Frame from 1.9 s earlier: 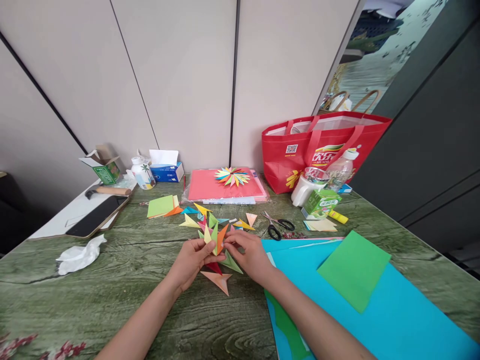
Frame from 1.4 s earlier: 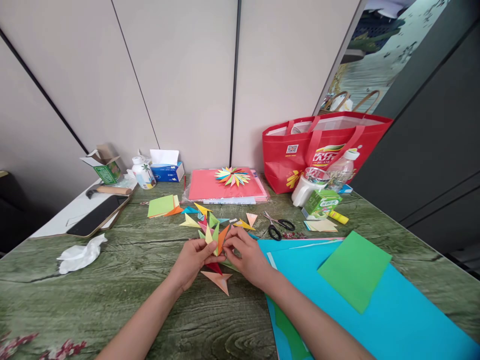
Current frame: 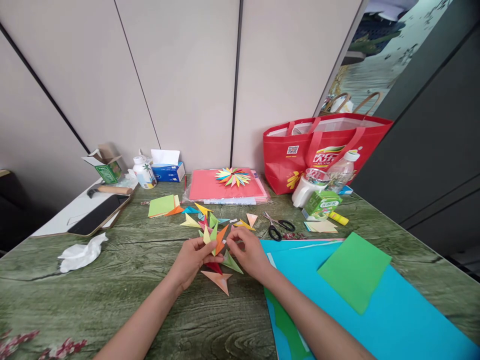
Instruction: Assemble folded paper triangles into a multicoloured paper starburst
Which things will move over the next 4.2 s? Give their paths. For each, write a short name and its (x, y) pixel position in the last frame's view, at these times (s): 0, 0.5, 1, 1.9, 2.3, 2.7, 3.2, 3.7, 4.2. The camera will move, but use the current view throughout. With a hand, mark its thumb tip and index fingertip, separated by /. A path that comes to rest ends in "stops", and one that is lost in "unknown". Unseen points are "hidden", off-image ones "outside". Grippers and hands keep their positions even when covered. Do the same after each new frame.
partly assembled multicoloured paper starburst: (214, 239) (215, 242) (199, 227) (201, 229) (204, 231) (208, 232) (211, 236) stops
pink folded paper triangle: (234, 232) (234, 232) (234, 232) (234, 241) (243, 222) (234, 228) (229, 235) stops
left hand: (221, 243)/(223, 243) (223, 250)/(225, 244) (207, 233)/(211, 230) (212, 236)/(213, 231) (214, 239)/(215, 233) (218, 242)/(219, 236) (219, 243)/(219, 241) (221, 246)/(220, 246) (222, 247)/(220, 247)
right hand: (229, 241)/(228, 244) (225, 244)/(228, 249) (269, 302)/(259, 309) (235, 241)/(230, 239) (243, 224)/(239, 221) (239, 226)/(234, 228) (230, 238)/(226, 236) (228, 242)/(224, 239) (226, 242)/(224, 240)

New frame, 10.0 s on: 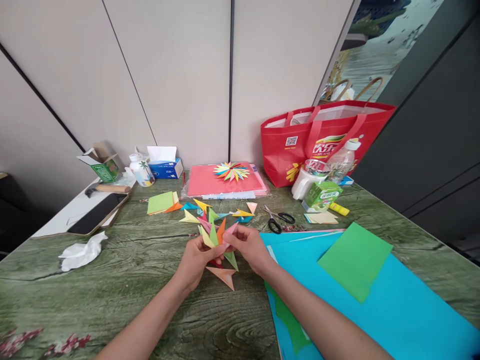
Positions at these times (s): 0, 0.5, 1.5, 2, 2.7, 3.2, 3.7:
left hand: (227, 247)/(222, 246) (223, 242)/(221, 245) stops
right hand: (223, 237)/(225, 240) (226, 234)/(229, 231) (224, 241)/(223, 242) (225, 242)/(218, 243) (225, 240)/(221, 244) (225, 247)/(218, 244) (224, 250)/(219, 248)

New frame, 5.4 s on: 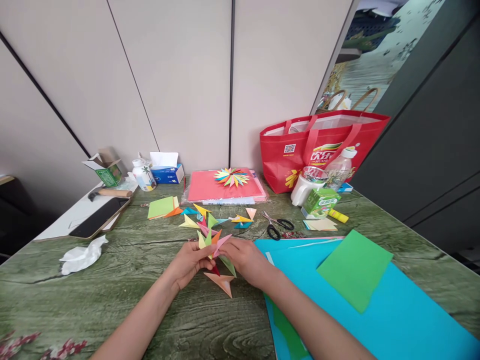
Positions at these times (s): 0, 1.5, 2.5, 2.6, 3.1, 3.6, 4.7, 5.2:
partly assembled multicoloured paper starburst: (211, 240) (209, 235) (197, 229) (196, 226) (198, 228) (196, 227) (202, 230) (203, 230)
pink folded paper triangle: (221, 243) (219, 235) (204, 225) (203, 222) (207, 222) (204, 220) (210, 224) (212, 225)
golden yellow folded paper triangle: (241, 219) (241, 219) (241, 219) (241, 219) (241, 217) (236, 218) (227, 224) (232, 233)
peach folded paper triangle: (251, 213) (251, 213) (251, 213) (251, 213) (247, 215) (231, 222) (234, 263) (234, 263)
left hand: (218, 247)/(216, 254) (215, 242)/(214, 250) (210, 240)/(208, 238) (209, 238)/(208, 236) (211, 239)/(209, 235) (207, 235)/(206, 234) (212, 239)/(210, 235) (213, 238)/(212, 237)
right hand: (223, 255)/(217, 254) (226, 246)/(226, 249) (235, 241)/(231, 246) (249, 221)/(245, 220) (252, 232)/(241, 224) (240, 227)/(240, 219) (240, 229)/(234, 223) (235, 237)/(231, 229)

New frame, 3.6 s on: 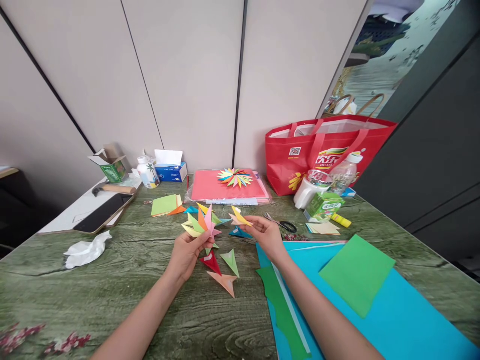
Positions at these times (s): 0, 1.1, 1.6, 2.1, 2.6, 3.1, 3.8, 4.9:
partly assembled multicoloured paper starburst: (201, 226) (206, 229) (207, 229) (208, 231) (212, 232) (210, 233) (211, 235) (213, 237)
pink folded paper triangle: (209, 219) (215, 223) (216, 225) (218, 227) (220, 227) (218, 228) (219, 231) (221, 233)
golden yellow folded paper triangle: (240, 218) (230, 224) (235, 233) (245, 221) (238, 230) (230, 237) (231, 227) (229, 233)
peach folded paper triangle: (236, 222) (243, 263) stops
left hand: (212, 234)/(210, 233) (216, 238)/(215, 235) (218, 238)/(216, 237) (219, 241)/(218, 239) (222, 243)/(222, 241) (220, 241)/(220, 237) (221, 243)/(222, 237) (224, 244)/(223, 241)
right hand: (245, 227)/(244, 220) (244, 229)/(237, 224) (238, 237)/(235, 229) (244, 226)/(245, 221) (239, 223)/(235, 227) (234, 228)/(229, 233) (230, 240)/(228, 231) (228, 242)/(226, 238)

